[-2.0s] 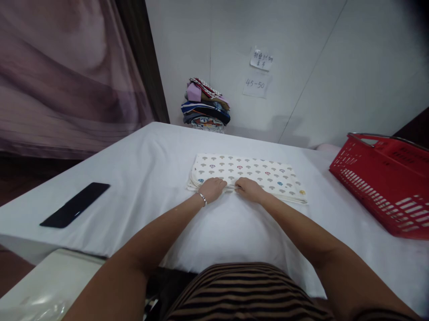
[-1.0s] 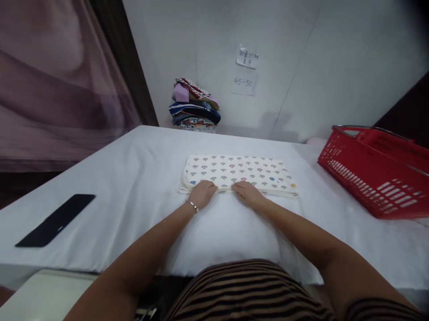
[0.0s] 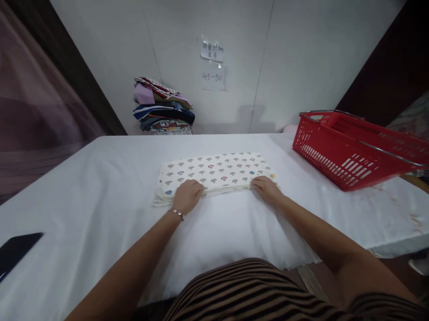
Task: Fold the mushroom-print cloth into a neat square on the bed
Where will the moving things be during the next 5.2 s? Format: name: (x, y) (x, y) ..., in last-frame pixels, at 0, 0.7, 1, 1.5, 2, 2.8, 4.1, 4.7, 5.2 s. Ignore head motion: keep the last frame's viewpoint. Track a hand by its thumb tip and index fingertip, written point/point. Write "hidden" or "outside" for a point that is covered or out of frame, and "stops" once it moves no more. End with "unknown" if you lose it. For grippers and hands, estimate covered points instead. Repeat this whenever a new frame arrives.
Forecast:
left hand: (202, 189)/(203, 190) (220, 187)/(219, 191) (220, 188)/(219, 191) (227, 196)/(229, 185) (227, 198)/(228, 184) (227, 198)/(228, 184) (227, 198)/(229, 185) (209, 197)/(207, 183) (171, 208)/(171, 197)
right hand: (254, 185)/(250, 184) (241, 185)/(239, 187) (242, 185)/(240, 188) (245, 187)/(240, 186) (276, 182)/(275, 179) (276, 180)/(270, 175) (275, 181)/(274, 184) (269, 179)/(274, 183) (271, 177)/(273, 177)

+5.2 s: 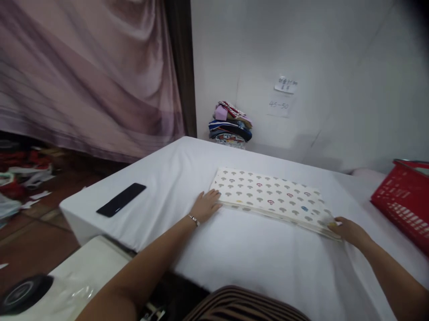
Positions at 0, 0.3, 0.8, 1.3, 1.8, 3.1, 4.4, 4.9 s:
cream mushroom-print cloth: (271, 198) (272, 197) (271, 197) (267, 197) (260, 194) (259, 193) (262, 194) (262, 194)
left hand: (220, 205)/(221, 196) (220, 195)/(220, 200) (213, 188)/(212, 186) (216, 188)/(213, 186) (215, 188)/(213, 187) (217, 187)/(216, 185) (216, 184)/(211, 184) unknown
right hand: (330, 222)/(332, 223) (278, 202)/(276, 194) (246, 204)/(244, 192) (227, 171)/(227, 167) (226, 173)/(223, 172) (215, 172)/(222, 179) unknown

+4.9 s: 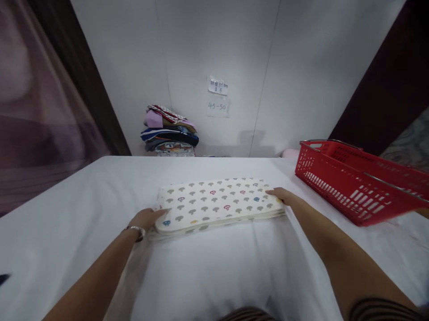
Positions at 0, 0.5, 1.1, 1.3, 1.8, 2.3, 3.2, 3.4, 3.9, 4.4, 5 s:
cream mushroom-print cloth: (221, 202) (255, 202) (258, 203) (257, 203) (256, 202) (257, 202) (258, 201) (260, 200) (261, 199) (261, 199) (257, 200)
right hand: (266, 191)/(268, 191) (290, 185)/(293, 182) (204, 214)/(210, 210) (209, 209)/(210, 211) (209, 205)/(212, 206) (208, 214)/(210, 211) (220, 197)/(219, 196) (239, 185)/(240, 180) (244, 187)/(245, 182) (243, 187)/(245, 182) (240, 188)/(243, 182)

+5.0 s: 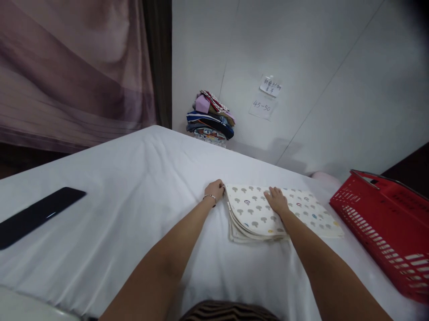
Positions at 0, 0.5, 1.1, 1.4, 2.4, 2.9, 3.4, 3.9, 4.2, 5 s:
left hand: (222, 188)/(223, 189) (223, 187)/(225, 187) (226, 186)/(226, 189) (225, 186)/(225, 187) (227, 190)/(226, 187) (226, 188)/(227, 187) (226, 198)/(229, 198) (230, 205)/(231, 207) (230, 208)/(232, 212) (233, 226)/(234, 229)
right hand: (266, 194)/(270, 188) (256, 190)/(259, 185) (235, 227)/(235, 219) (242, 222)/(236, 217) (229, 228)/(234, 217) (232, 221)/(238, 214) (244, 215)/(242, 215) stops

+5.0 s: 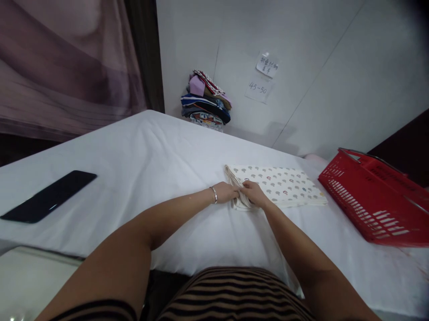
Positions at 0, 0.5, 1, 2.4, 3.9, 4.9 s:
left hand: (235, 198)/(236, 201) (236, 196)/(236, 195) (231, 185)/(230, 188) (230, 173)/(227, 174) (229, 174)/(226, 175) (225, 168)/(222, 172)
right hand: (242, 190)/(240, 190) (239, 196)/(237, 185) (245, 196)/(240, 185) (245, 197)/(239, 185) (233, 201)/(231, 192) (233, 201)/(231, 195)

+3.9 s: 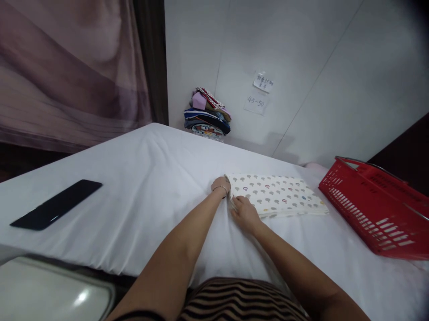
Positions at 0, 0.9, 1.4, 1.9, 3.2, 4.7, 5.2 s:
cream mushroom-print cloth: (275, 196) (277, 195) (278, 194) (275, 192) (260, 192) stops
right hand: (232, 210)/(231, 201) (232, 209)/(231, 203) (232, 210)/(231, 205) (230, 216)/(231, 204) (225, 216)/(221, 206) unknown

